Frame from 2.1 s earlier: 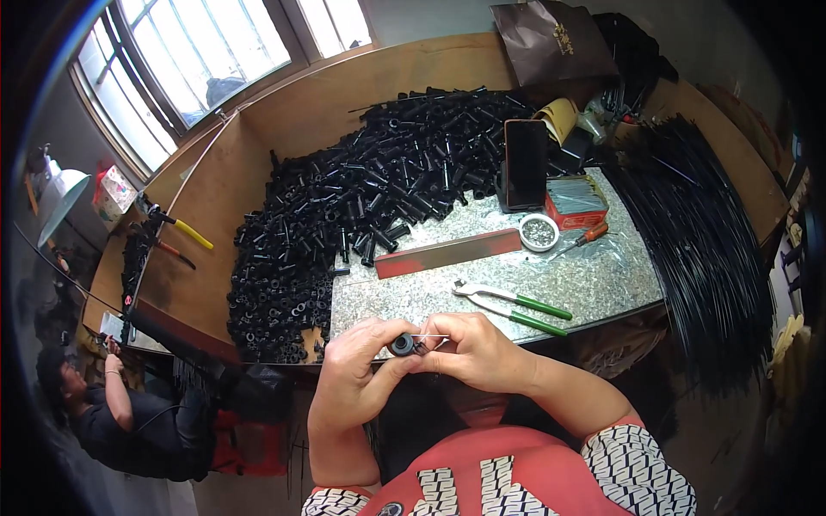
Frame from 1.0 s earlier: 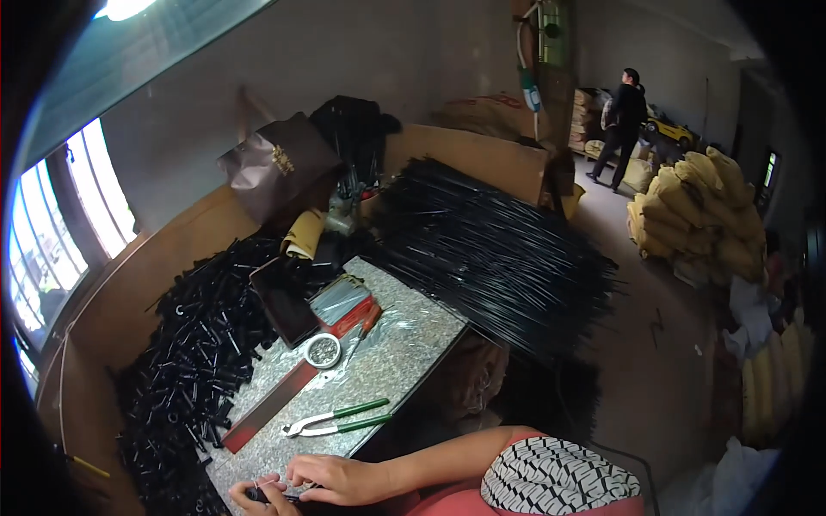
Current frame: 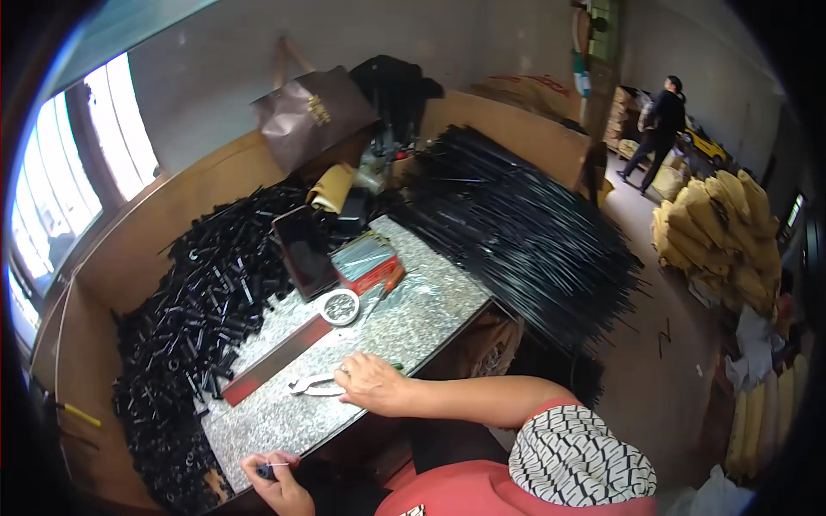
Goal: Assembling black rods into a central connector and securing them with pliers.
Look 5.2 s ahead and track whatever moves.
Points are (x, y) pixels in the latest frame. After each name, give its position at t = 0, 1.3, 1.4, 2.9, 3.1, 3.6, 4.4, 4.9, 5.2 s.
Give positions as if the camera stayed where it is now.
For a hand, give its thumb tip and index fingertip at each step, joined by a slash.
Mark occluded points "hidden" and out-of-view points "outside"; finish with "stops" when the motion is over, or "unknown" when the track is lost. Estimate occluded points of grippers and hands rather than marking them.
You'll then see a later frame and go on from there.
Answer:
green-handled pliers: (341, 383) (323, 406) (322, 408) (401, 471) (364, 451) (386, 452) (387, 457) (370, 417) (337, 305)
black connector with attached rods: (266, 470) (286, 478) (288, 478) (312, 491) (296, 485) (305, 482) (307, 487) (304, 482) (303, 488)
left hand: (273, 455)/(265, 451) (338, 477)/(272, 455) (337, 477)/(274, 454) (353, 511)/(327, 470) (335, 495)/(313, 466) (348, 500)/(324, 467) (349, 494)/(317, 463) (337, 476)/(305, 452) (333, 483)/(299, 457)
right hand: (342, 400)/(343, 378) (320, 404)/(316, 394) (322, 405)/(316, 394) (421, 492)/(411, 480) (387, 461)/(349, 435) (414, 468)/(374, 447) (392, 477)/(380, 463) (378, 423)/(378, 410) (355, 314)/(355, 307)

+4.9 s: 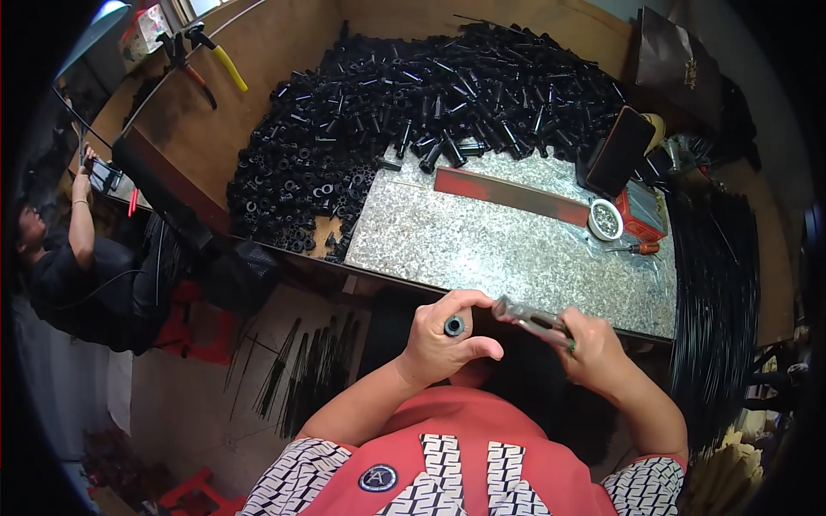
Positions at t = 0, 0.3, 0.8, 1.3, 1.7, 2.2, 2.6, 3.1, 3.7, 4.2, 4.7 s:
green-handled pliers: (545, 325) (606, 217) (564, 200) (575, 194) (573, 192) (509, 243) (483, 321) (509, 316) (500, 312) (519, 322) (503, 335)
black connector with attached rods: (454, 326) (444, 330) (412, 319) (423, 309) (422, 308) (439, 315) (452, 325) (461, 330) (452, 323) stops
left hand: (502, 355)/(485, 301) (489, 357)/(468, 298) (442, 341)/(426, 280) (453, 324)/(436, 270) (453, 324)/(437, 269) (473, 326)/(455, 265) (493, 360)/(481, 293) (503, 352)/(484, 280) (500, 345)/(480, 301) (497, 358)/(464, 274) (502, 357)/(464, 275)
right hand: (551, 337)/(564, 329) (614, 240)/(618, 235) (582, 216)/(584, 217) (589, 214)/(589, 217) (591, 216)/(589, 213) (503, 268)/(507, 263) (480, 320)/(483, 304) (498, 292)/(506, 279) (493, 304)/(498, 293) (475, 327)/(477, 320) (465, 344)/(472, 321)

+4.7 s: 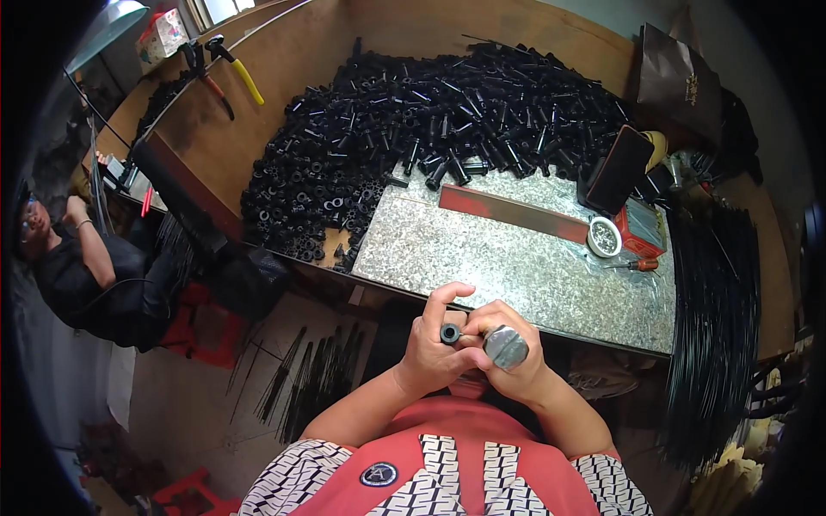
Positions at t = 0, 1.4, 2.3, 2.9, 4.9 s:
green-handled pliers: (501, 346) (509, 358) (515, 348) (520, 359) (552, 282)
black connector with attached rods: (450, 333) (417, 321) (436, 326) (440, 329) hidden
left hand: (498, 366)/(465, 287) (464, 360)/(446, 287) (488, 356)/(461, 293) (491, 364)/(467, 297) (337, 331)/(328, 322)
right hand: (464, 353)/(471, 331) (530, 378)/(513, 327) (538, 358)/(520, 314) (539, 381)/(518, 325) (569, 306)/(576, 273)

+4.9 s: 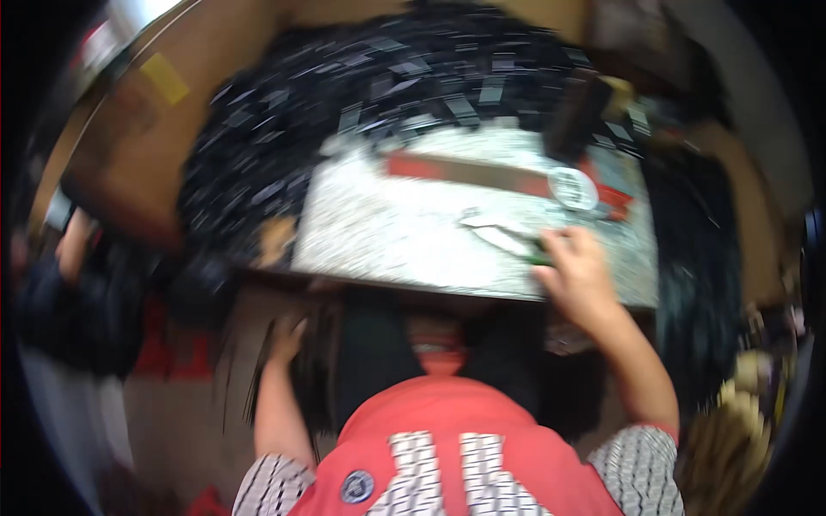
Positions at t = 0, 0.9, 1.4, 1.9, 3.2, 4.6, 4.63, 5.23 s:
bunch of thin black rods: hidden (670, 264) (682, 262) (702, 240) (761, 147) (428, 88) (429, 88) (461, 110)
left hand: (302, 323)/(292, 315) (390, 302)/(371, 276) (389, 302)/(372, 275) (389, 300)/(371, 274) (491, 343)/(502, 316) (474, 76)/(455, 39) (470, 77)/(455, 46) (503, 95)/(499, 87)
right hand: (543, 270)/(548, 233) (660, 277)/(672, 275) (681, 282)/(686, 282) (708, 269)/(719, 269) (757, 208)/(775, 180) (545, 285)/(550, 200) (542, 288)/(548, 204) (528, 260)/(535, 222)

